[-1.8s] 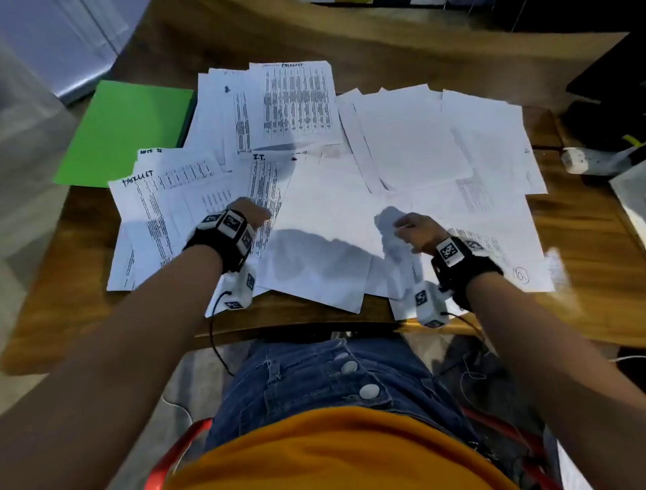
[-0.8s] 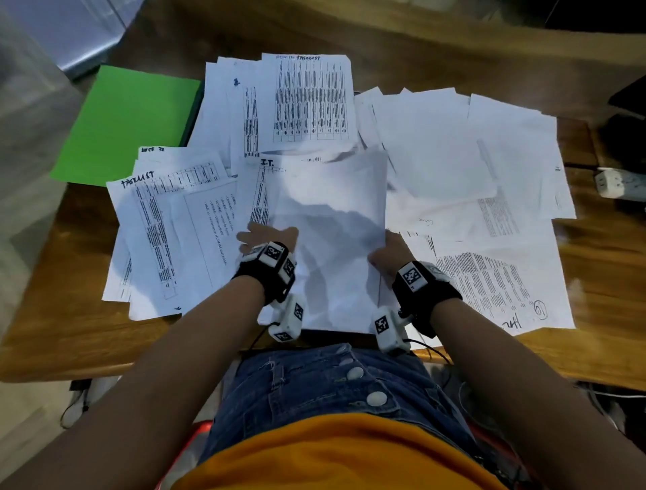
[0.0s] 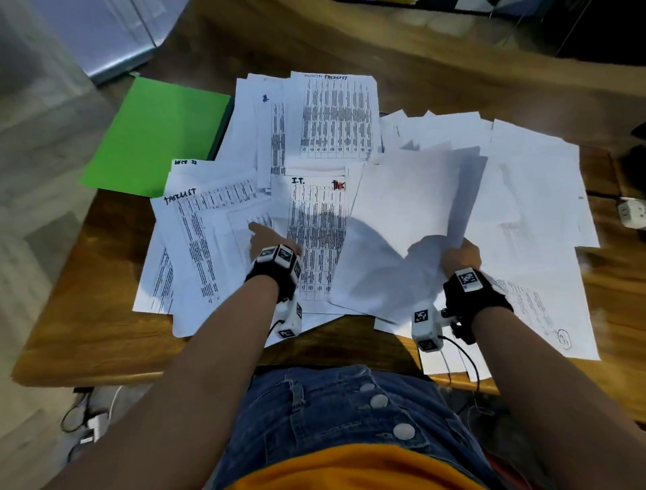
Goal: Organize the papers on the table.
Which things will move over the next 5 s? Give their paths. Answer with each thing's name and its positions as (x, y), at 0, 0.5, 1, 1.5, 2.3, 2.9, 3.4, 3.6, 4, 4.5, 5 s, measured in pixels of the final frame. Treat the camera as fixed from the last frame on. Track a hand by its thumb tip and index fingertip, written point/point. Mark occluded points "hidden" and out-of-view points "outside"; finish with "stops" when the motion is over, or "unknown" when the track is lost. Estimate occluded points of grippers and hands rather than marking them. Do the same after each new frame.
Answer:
stack of white papers: (404, 232) (370, 233) (322, 253) (364, 193) (470, 156) (456, 143) (381, 170) (378, 175) (384, 178) (397, 197) (402, 209)
bunch of blank white sheets: (459, 136) (459, 136) (459, 136) (459, 136) (459, 136) (459, 136) (459, 136) (588, 81) (578, 127) outside (546, 127)
left hand: (297, 243)/(254, 230) (240, 259)/(202, 263) (284, 241)/(260, 257) (324, 195)/(329, 169) (432, 145)/(402, 123) (404, 156)/(403, 154) (347, 163)/(344, 154) (348, 173)/(342, 166) (356, 175)/(349, 166) (362, 192)/(362, 182) (379, 173)/(351, 181)
right hand: (452, 250)/(449, 248) (415, 246)/(413, 243) (368, 256)/(370, 247) (376, 237)/(383, 221) (498, 183)/(528, 155) (477, 185)/(479, 173) (508, 200)/(522, 195) (491, 190)/(510, 186) (499, 219)/(497, 216) (616, 192)/(614, 188) (484, 198)/(486, 198)

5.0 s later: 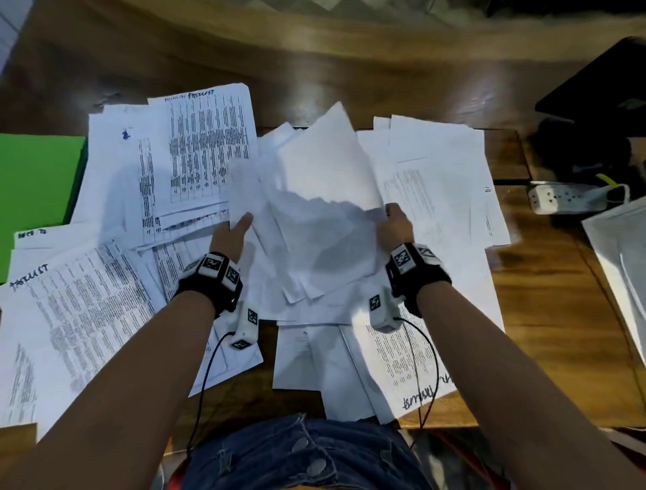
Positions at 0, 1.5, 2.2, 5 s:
stack of white papers: (293, 242) (289, 234) (248, 224) (260, 240)
bunch of faintly printed sheets: (414, 202) (427, 205) (498, 103) (363, 221)
left hand: (252, 212)/(232, 220) (245, 249)/(234, 231) (200, 242)/(198, 225) (230, 227)/(225, 240)
right hand: (377, 216)/(383, 213) (489, 215)/(489, 212) (561, 146)/(551, 139) (404, 230)/(404, 229)

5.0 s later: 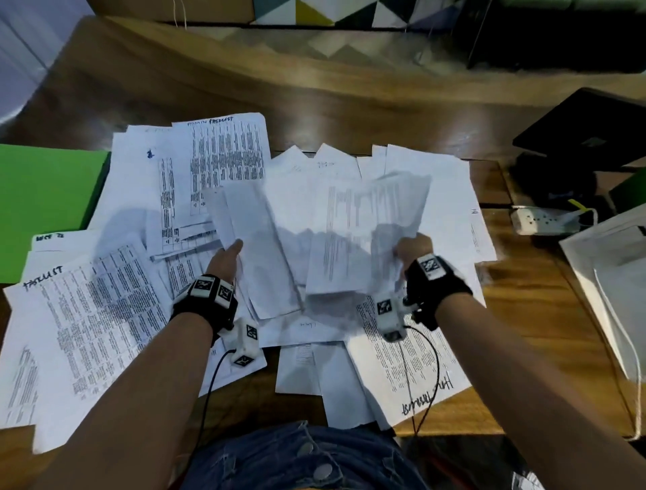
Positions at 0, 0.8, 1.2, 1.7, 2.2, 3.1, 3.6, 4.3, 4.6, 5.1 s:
stack of white papers: (264, 253) (291, 246) (283, 246) (299, 241) (306, 237) (314, 251) (310, 279) (311, 340) stops
bunch of faintly printed sheets: (363, 234) (307, 242) hidden hidden hidden hidden hidden hidden hidden hidden
bunch of plain white sheets: (444, 197) (444, 197) (444, 197) (444, 197) (429, 198) (450, 168) (508, 88) (461, 32) (451, 95) (421, 181)
single blank white sheet: hidden hidden hidden hidden hidden hidden (478, 262) (388, 224) (362, 247) (256, 160)
left hand: (238, 237)/(230, 253) (244, 228)/(219, 241) (261, 234)/(229, 241) (255, 248)/(242, 235) (260, 249)/(253, 233) (262, 254)/(252, 236) (250, 269)/(241, 250) (353, 197)/(322, 175) (320, 213)/(324, 207) (243, 127)/(238, 131)
right hand: (401, 243)/(401, 243) (351, 235)/(368, 227) (313, 244)/(343, 220) (422, 233)/(438, 225) (427, 233)/(484, 229) (507, 192)/(492, 184) (556, 139)/(541, 130) (489, 115)/(475, 116) (475, 155)/(474, 146) (446, 227)/(447, 225)

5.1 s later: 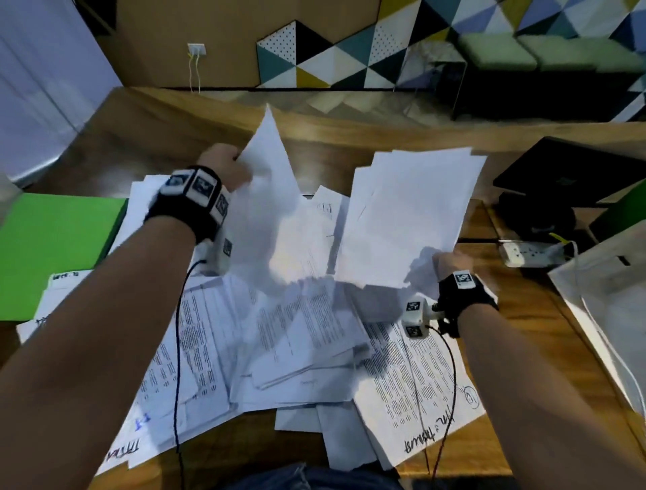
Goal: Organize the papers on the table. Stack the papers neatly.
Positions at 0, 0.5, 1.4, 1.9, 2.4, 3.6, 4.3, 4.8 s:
stack of white papers: (303, 338) (303, 338) (289, 303) (277, 305) (292, 298) (327, 196) (314, 219) (310, 208)
bunch of plain white sheets: (406, 217) (383, 239) (293, 293) hidden hidden hidden hidden hidden
single blank white sheet: (260, 202) (323, 159) hidden hidden hidden hidden hidden hidden
left hand: (249, 175)/(245, 179) (299, 144)/(304, 140) (247, 293)/(218, 273) (260, 295)/(238, 304) (260, 278)/(236, 269) (302, 201)/(266, 178) (294, 202)/(275, 190) (294, 212)/(281, 209)
right hand: (435, 260)/(437, 258) (402, 266)/(406, 260) (355, 298)/(351, 298) (313, 303)/(343, 281) (339, 293)/(344, 288) (384, 215)/(405, 176) (334, 199)/(332, 141) (351, 158)/(336, 157)

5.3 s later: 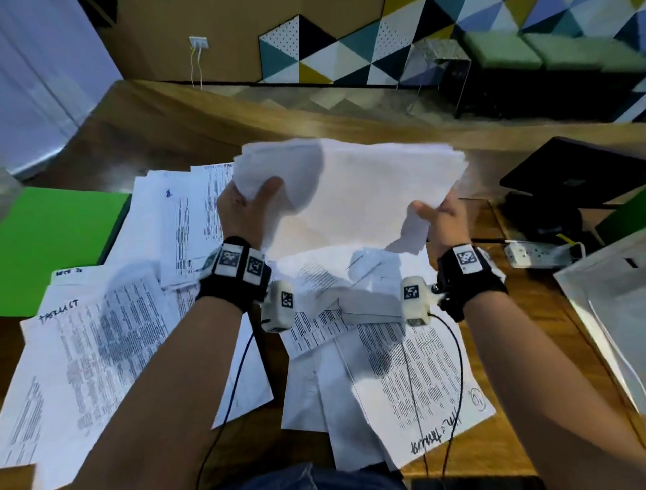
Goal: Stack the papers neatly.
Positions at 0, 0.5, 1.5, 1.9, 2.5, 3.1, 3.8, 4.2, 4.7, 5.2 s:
stack of white papers: (348, 197) (337, 228) (346, 231) (354, 205) (265, 247) (263, 265) (256, 279) (241, 268) (233, 281) (255, 292)
white sheets with short text blocks: hidden hidden hidden hidden (353, 246) (339, 238) (370, 261) (347, 248) (326, 257) (376, 224)
left hand: (277, 184)/(270, 183) (276, 241)/(278, 221) (322, 209)/(317, 190) (331, 186)/(332, 180) (237, 252)/(228, 251) (237, 268)/(218, 271) (230, 278)/(201, 287) (213, 278)/(201, 287) (201, 283)/(176, 287) (224, 292)/(200, 296)
right hand: (409, 209)/(415, 190) (390, 232)/(405, 202) (396, 231)/(398, 218) (399, 174)/(402, 167) (382, 255)/(395, 245) (375, 243)/(379, 236) (396, 273)/(432, 260) (392, 252)/(397, 246) (347, 261)/(371, 254) (422, 236)/(421, 235)

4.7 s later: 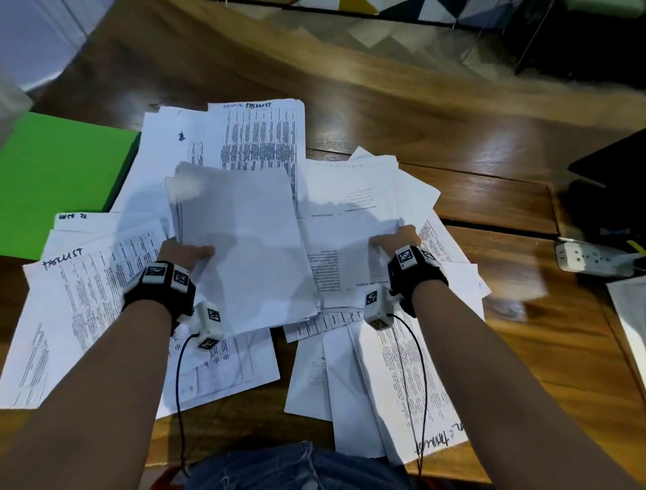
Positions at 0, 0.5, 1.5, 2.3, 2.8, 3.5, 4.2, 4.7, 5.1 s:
stack of white papers: (247, 248) (269, 262) (312, 274) (325, 234) (367, 196) (347, 199) (352, 194) (356, 190) (364, 199)
white sheets with short text blocks: (351, 232) (415, 203) (322, 272) hidden hidden hidden hidden hidden hidden
left hand: (213, 247)/(186, 248) (237, 260)/(211, 259) (247, 253)/(244, 254) (275, 245)/(271, 231) (317, 203)/(281, 172) (330, 197)/(311, 171) (314, 201)/(305, 203) (324, 214)/(303, 183) (326, 204)/(323, 186)
right hand: (375, 241)/(402, 235) (468, 226)/(466, 222) (381, 266)/(383, 239) (357, 251)/(368, 239) (428, 191)/(498, 145) (370, 158)/(365, 120) (430, 149)/(477, 101) (417, 214)/(422, 180) (459, 188)/(462, 204)

